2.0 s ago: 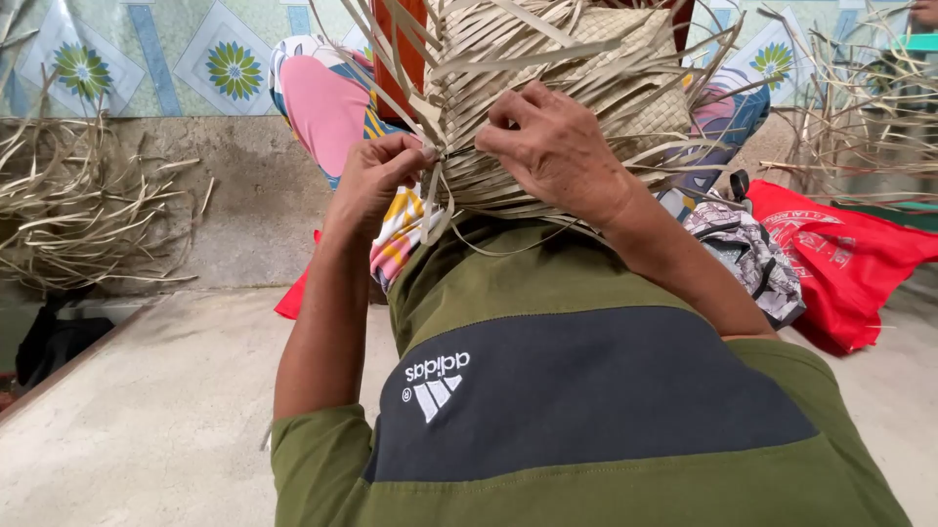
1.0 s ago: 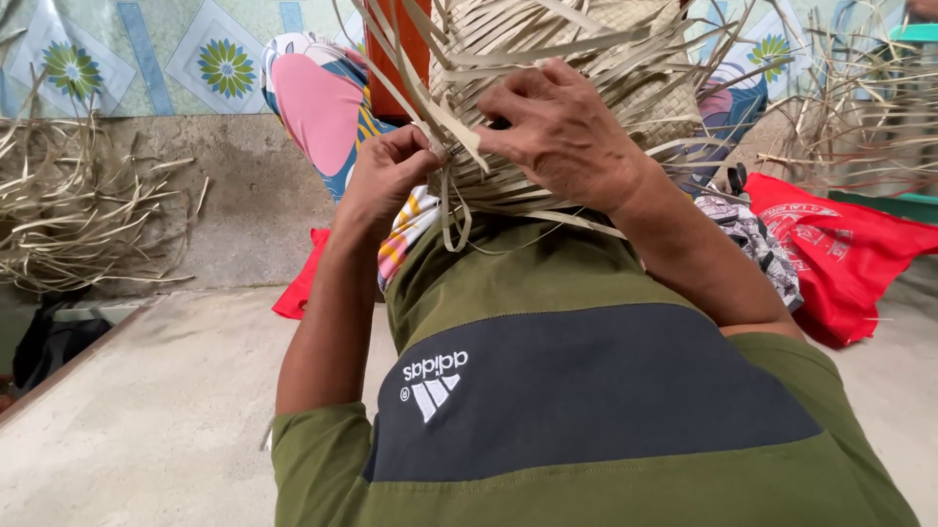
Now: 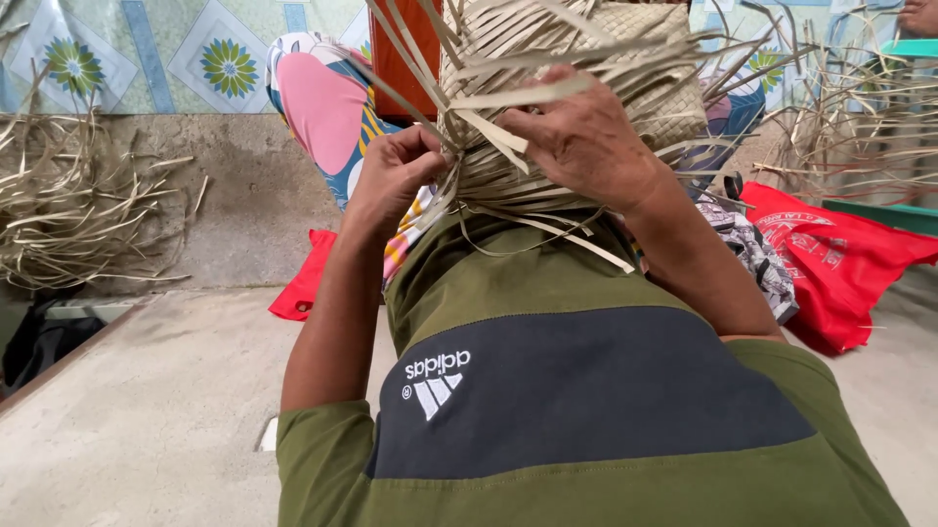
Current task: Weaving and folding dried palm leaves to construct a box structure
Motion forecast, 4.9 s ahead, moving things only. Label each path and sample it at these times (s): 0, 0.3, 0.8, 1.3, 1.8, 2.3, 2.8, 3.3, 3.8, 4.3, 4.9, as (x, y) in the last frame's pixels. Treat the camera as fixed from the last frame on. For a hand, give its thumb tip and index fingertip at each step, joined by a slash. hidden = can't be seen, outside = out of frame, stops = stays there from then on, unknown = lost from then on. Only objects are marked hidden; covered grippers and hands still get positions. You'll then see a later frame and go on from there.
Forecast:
thin black-handled metal weaving tool: (520, 113) (534, 105) (561, 91) (687, 51) (670, 87) (589, 101) (517, 113) (517, 106) (531, 109) (498, 103) (514, 98)
left hand: (449, 164)/(444, 162) (440, 160)/(435, 158) (436, 164)/(434, 136) (445, 170)/(437, 130) (490, 148)/(477, 121) (481, 182)/(490, 138) (422, 147)/(431, 133) (429, 143)/(439, 133) (429, 160)/(432, 125) (455, 160)/(441, 123) (457, 155)/(444, 124)
right hand: (529, 125)/(508, 121) (543, 86)/(541, 104) (583, 91)/(571, 85) (692, 62)/(688, 47) (665, 101)/(656, 79) (677, 157)/(682, 138) (512, 116)/(509, 111) (505, 120)/(488, 117) (523, 111)/(525, 102) (509, 110)/(520, 97) (529, 76)/(538, 72)

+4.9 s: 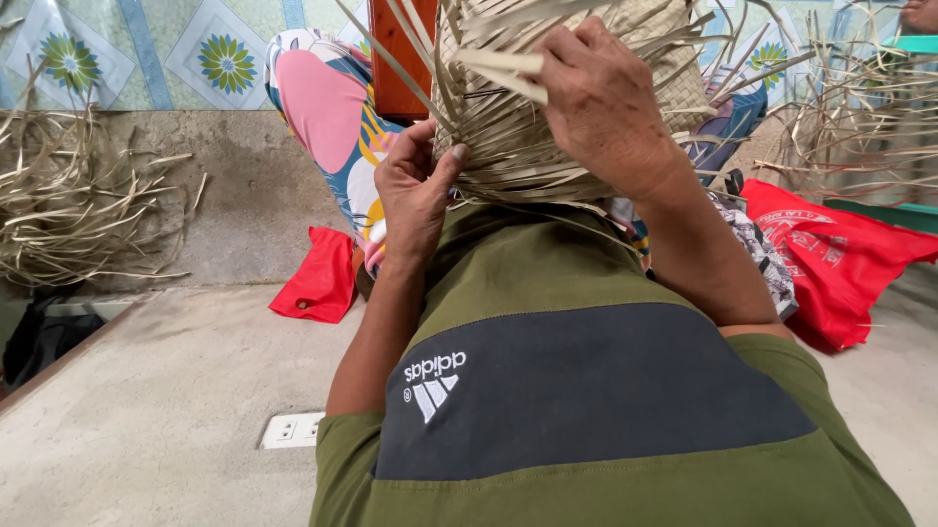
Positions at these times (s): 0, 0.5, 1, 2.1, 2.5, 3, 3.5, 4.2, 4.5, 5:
thin black-handled metal weaving tool: (518, 97) (531, 93) (537, 80) (484, 125) (466, 131) (478, 122) (492, 112) (473, 127) (464, 124) (448, 134)
left hand: (461, 154)/(448, 124) (412, 133)/(445, 145) (424, 130)/(441, 157) (465, 153)/(469, 125) (449, 155)/(451, 145) (420, 119)/(429, 145) (421, 139)/(439, 128) (436, 141)/(453, 137) (428, 153)/(444, 127) (402, 127)/(398, 126)
right hand: (533, 75)/(542, 70) (536, 98)/(540, 84) (538, 83)/(545, 78) (495, 121)/(495, 121) (481, 126)/(470, 119) (673, 27)/(669, 18) (518, 107)/(496, 107) (497, 120)/(485, 123) (485, 123)/(480, 112) (490, 120)/(473, 112)

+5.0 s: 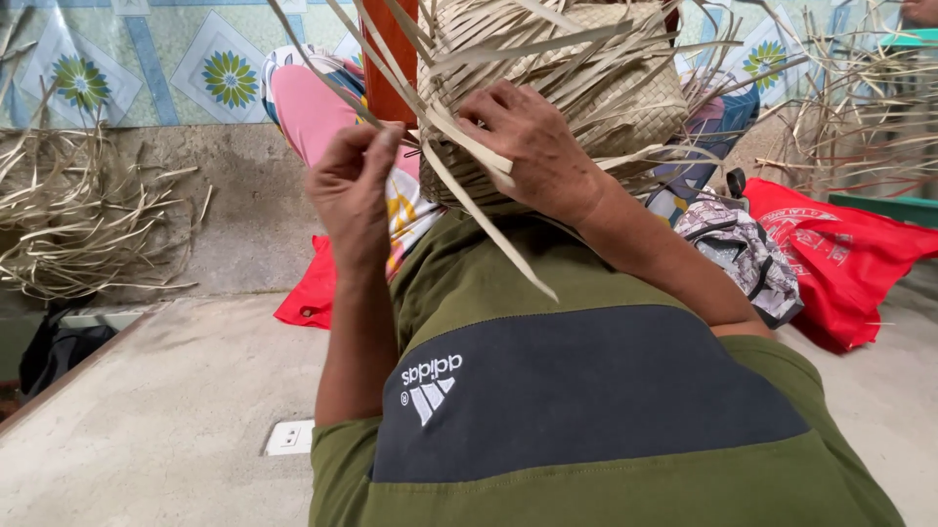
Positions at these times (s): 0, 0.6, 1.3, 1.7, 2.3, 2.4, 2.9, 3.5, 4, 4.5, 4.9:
woven palm leaf box: (551, 105) (555, 104) (548, 107) (548, 104) (548, 102) (548, 103) (550, 105) (560, 100) (572, 99) (546, 106) (536, 108)
thin black-handled metal weaving tool: (440, 143) (447, 149) (441, 149) (438, 145) (442, 144) (442, 144) (449, 145) (500, 129) (525, 111) (588, 80) (639, 55)
left hand: (392, 138)/(389, 137) (280, 153)/(274, 141) (260, 178)/(264, 166) (403, 178)/(405, 172) (407, 169)/(404, 158) (405, 171)/(402, 162) (412, 157)/(409, 146) (424, 149)/(421, 151) (437, 131)/(438, 137) (404, 139)/(407, 136) (405, 141)/(402, 143)
right hand: (481, 129)/(464, 121) (473, 133)/(471, 133) (441, 164)/(417, 151) (452, 162)/(432, 153) (464, 153)/(434, 156) (461, 156)/(432, 152) (465, 162)/(439, 154) (499, 135)/(480, 132) (516, 121)/(499, 121) (586, 76)/(566, 73) (675, 68)/(653, 50)

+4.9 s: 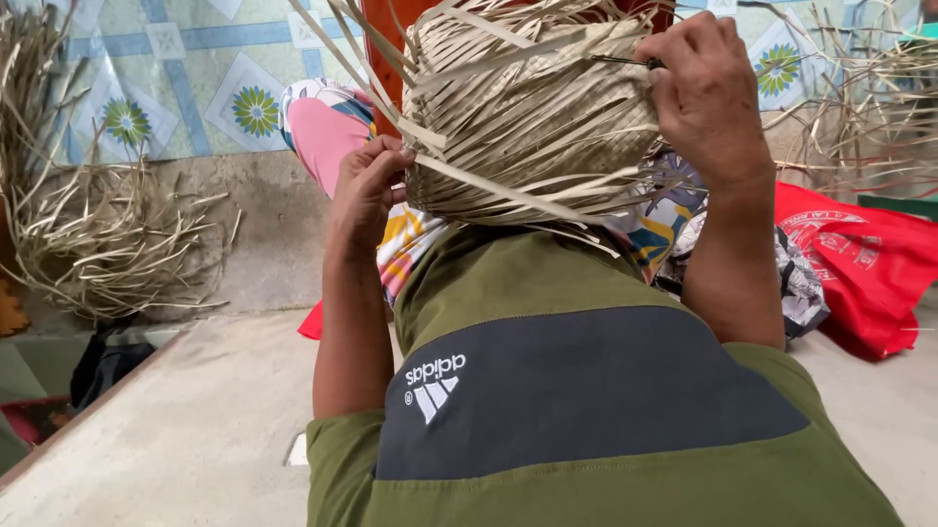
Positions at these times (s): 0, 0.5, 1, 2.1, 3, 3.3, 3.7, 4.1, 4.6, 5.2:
woven palm leaf box: (531, 117) (534, 120) (537, 120) (541, 114) (552, 109) (550, 110) (543, 117) stops
thin black-handled metal weaving tool: (627, 62) (656, 49) (662, 60) (506, 114) (457, 134) (458, 138) (458, 143) (459, 149) (452, 151) (451, 151)
left hand: (406, 156)/(403, 158) (422, 170)/(422, 160) (425, 157)/(432, 163) (421, 159)/(437, 152) (432, 167)/(398, 129) (429, 166)/(429, 160) (317, 165)/(303, 150) (275, 171)/(274, 154) (394, 203)/(400, 196) (414, 186)/(413, 178)
right hand: (663, 72)/(640, 57) (685, 72)/(662, 46) (683, 77)/(660, 56) (512, 111)/(480, 111) (484, 128)/(472, 116) (479, 135)/(468, 129) (476, 149)/(461, 146) (466, 143)/(410, 163) (465, 148)/(426, 165) (470, 148)/(424, 159)

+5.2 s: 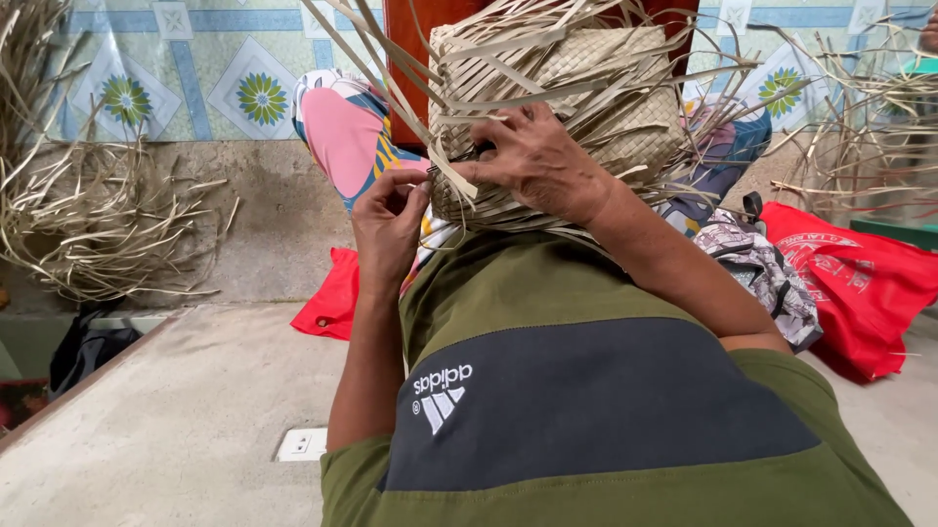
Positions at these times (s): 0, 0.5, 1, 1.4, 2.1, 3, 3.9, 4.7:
thin black-handled metal weaving tool: (466, 155) (470, 154) hidden hidden (520, 135) (576, 106) (700, 50) (706, 62)
left hand: (427, 188)/(426, 180) (428, 183)/(427, 176) (438, 166)/(441, 163) (439, 165)/(441, 160) (452, 168)/(455, 162) (423, 154)/(443, 150) (456, 178)/(458, 166) (457, 151)/(462, 163)
right hand: (486, 153)/(439, 162) (497, 158)/(466, 168) (489, 161)/(468, 147) (503, 152)/(483, 149) (529, 133)/(501, 147) (603, 115)/(577, 96) (731, 63)/(709, 50) (729, 75)/(712, 64)

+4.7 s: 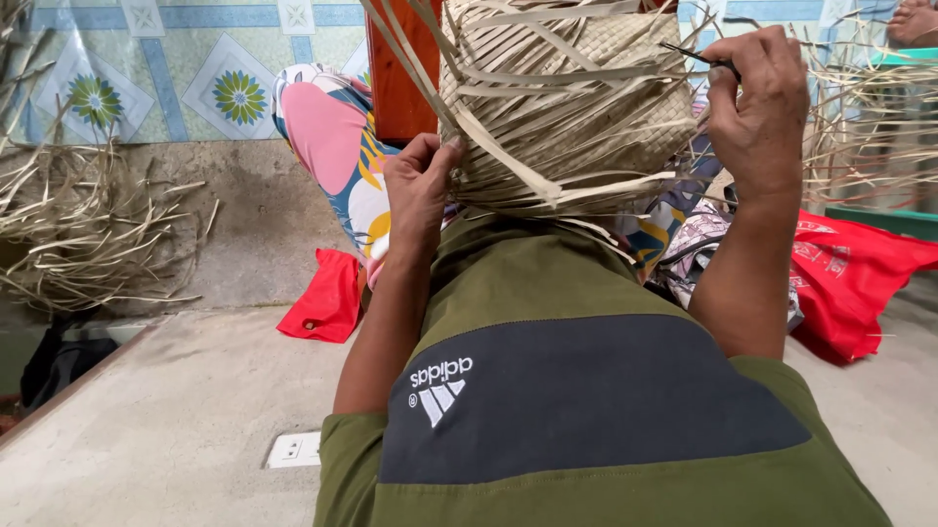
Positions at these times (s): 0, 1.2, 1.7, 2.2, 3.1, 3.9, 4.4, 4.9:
thin black-handled metal weaving tool: (701, 57) (535, 97) (529, 102) hidden hidden (480, 136) (469, 146) (481, 140)
left hand: (454, 145)/(459, 158) (443, 143)/(450, 132) (433, 142)/(448, 128) (438, 144)/(453, 136) (460, 142)/(453, 134) (357, 104)/(350, 81) (392, 161)/(389, 165) (441, 175)/(442, 169)
right hand: (722, 70)/(706, 59) (561, 95)/(560, 68) (519, 109)/(502, 96) (518, 110)/(488, 106) (494, 117)/(499, 122) (495, 135)/(469, 143) (494, 158)/(464, 161) (503, 154)/(474, 158)

